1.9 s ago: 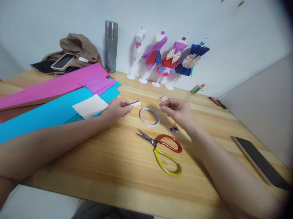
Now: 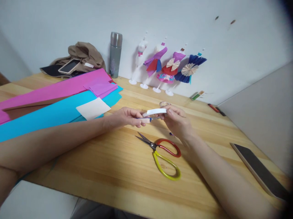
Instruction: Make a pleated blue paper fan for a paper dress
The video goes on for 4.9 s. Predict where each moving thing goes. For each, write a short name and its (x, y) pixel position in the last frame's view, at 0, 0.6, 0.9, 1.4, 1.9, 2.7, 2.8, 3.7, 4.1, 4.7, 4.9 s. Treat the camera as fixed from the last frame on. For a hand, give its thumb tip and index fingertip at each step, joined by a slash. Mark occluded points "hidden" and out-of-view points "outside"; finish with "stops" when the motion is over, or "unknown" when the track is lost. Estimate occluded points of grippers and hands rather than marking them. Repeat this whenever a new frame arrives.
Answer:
white tape roll: (155, 113) (149, 111) (145, 114) (144, 116) (144, 114) (145, 113) (144, 114) (148, 110) (143, 110) (140, 103) (145, 106)
pleated blue and cream paper bundle: (144, 120) (146, 128) (143, 123) (143, 118) (141, 112) (139, 111) (139, 112) (140, 114) (137, 110) (137, 109) (140, 113)
scissors with red and yellow handles: (160, 151) (160, 151) (160, 151) (160, 151) (160, 151) (160, 151) (160, 151) (160, 151) (159, 152) (176, 128) (174, 122)
left hand: (146, 124)/(144, 125) (147, 131)/(148, 131) (141, 122)/(145, 123) (139, 117)/(144, 118) (136, 112)/(139, 114) (139, 112)/(141, 113) (140, 113)/(141, 113) (141, 116)/(142, 117) (140, 114)/(139, 113) (140, 112)/(140, 113) (143, 116)/(142, 117)
right hand: (165, 108)/(162, 117) (153, 117)/(153, 116) (151, 114)/(154, 118) (149, 114)/(150, 123) (152, 113)/(152, 116) (151, 116)/(152, 117) (150, 117)/(152, 117) (167, 112)/(166, 112) (167, 150)/(156, 148) (174, 130)/(173, 128) (175, 115)/(167, 122)

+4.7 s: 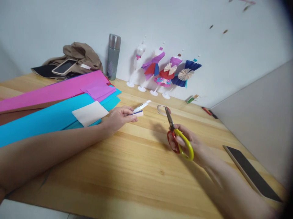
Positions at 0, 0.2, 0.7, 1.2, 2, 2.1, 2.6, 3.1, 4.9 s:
white tape roll: (140, 108) (145, 111) (148, 116) (153, 123) (144, 121) (145, 125) (156, 128) (156, 133) (157, 129)
pleated blue and cream paper bundle: (136, 114) (139, 118) (141, 124) (143, 130) (141, 123) (142, 127) (144, 130) (148, 139) (153, 154)
scissors with red and yellow handles: (176, 134) (173, 129) (176, 137) (180, 142) (160, 152) (158, 157) stops
left hand: (140, 117)/(139, 118) (143, 122)/(141, 122) (144, 127)/(143, 128) (143, 133)/(146, 134) (142, 124)/(146, 123) (143, 128)/(147, 127) (143, 130)/(146, 131) (144, 137)/(149, 138) (151, 147)/(151, 149)
right hand: (173, 137)/(172, 133) (175, 121)/(166, 127) (175, 127)/(168, 143) (174, 131)/(175, 149) (160, 151)/(157, 140) (161, 143)/(158, 132) (157, 135)/(153, 136) (154, 138)/(151, 138) (159, 137)/(156, 137)

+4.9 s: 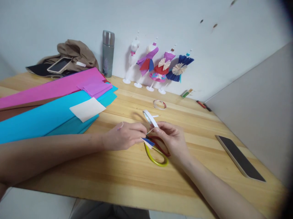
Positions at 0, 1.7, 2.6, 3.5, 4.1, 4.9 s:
white tape roll: (151, 120) (153, 119) (140, 113) (129, 115) stops
pleated blue and cream paper bundle: (147, 142) (136, 120) (137, 113) (132, 112) (134, 116) (138, 116)
left hand: (145, 136)/(146, 139) (140, 122)/(136, 126) (139, 115)/(141, 115) (137, 114)/(134, 115) (136, 118)/(139, 116) (136, 120)/(140, 113)
right hand: (152, 127)/(150, 128) (151, 129)/(148, 129) (142, 120)/(139, 120) (139, 120)/(139, 120) (136, 120)/(138, 110) (139, 119)/(138, 118)

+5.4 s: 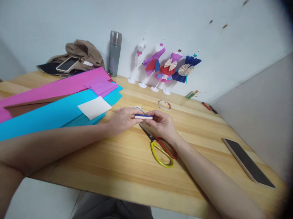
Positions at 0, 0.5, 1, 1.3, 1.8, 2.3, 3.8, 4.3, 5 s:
right hand: (144, 120)/(145, 117) (142, 120)/(142, 116) (145, 118)/(149, 119) (145, 117)/(149, 119) (145, 118)/(148, 121) (143, 119)/(146, 120) (145, 118)/(144, 118) (146, 118)/(147, 119) (144, 120)/(146, 107)

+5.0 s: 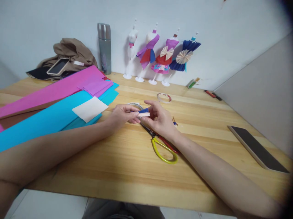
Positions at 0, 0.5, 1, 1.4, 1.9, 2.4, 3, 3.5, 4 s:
white tape roll: (135, 110) (135, 110) (135, 110) (135, 110) (135, 110) (135, 110) (136, 112) (143, 105) (147, 104)
pleated blue and cream paper bundle: (143, 113) (144, 114) (141, 116) (141, 115) (143, 115) (144, 113) (135, 103) (137, 103) (140, 108)
left hand: (140, 113)/(141, 113) (141, 115)/(142, 116) (141, 112)/(139, 119) (139, 108)/(142, 109) unknown
right hand: (142, 117)/(143, 103) (141, 117)/(140, 115) (141, 116)/(141, 119) (142, 116)/(142, 118) (141, 116)/(140, 117) (142, 114)/(140, 115) (143, 117)/(139, 118) (147, 112)/(146, 113) (147, 112)/(147, 113)

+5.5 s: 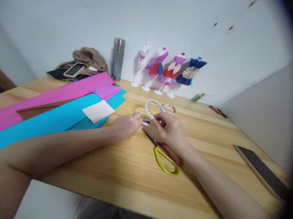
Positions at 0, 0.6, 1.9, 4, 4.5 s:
white tape roll: (155, 111) (153, 115) (154, 110) (153, 110) (141, 114)
pleated blue and cream paper bundle: hidden (141, 116) (144, 113) (148, 134) (150, 133)
right hand: (154, 120)/(153, 122) (147, 124)/(146, 125) (149, 121)/(150, 121) (151, 124)/(150, 122) (147, 128)/(146, 124)

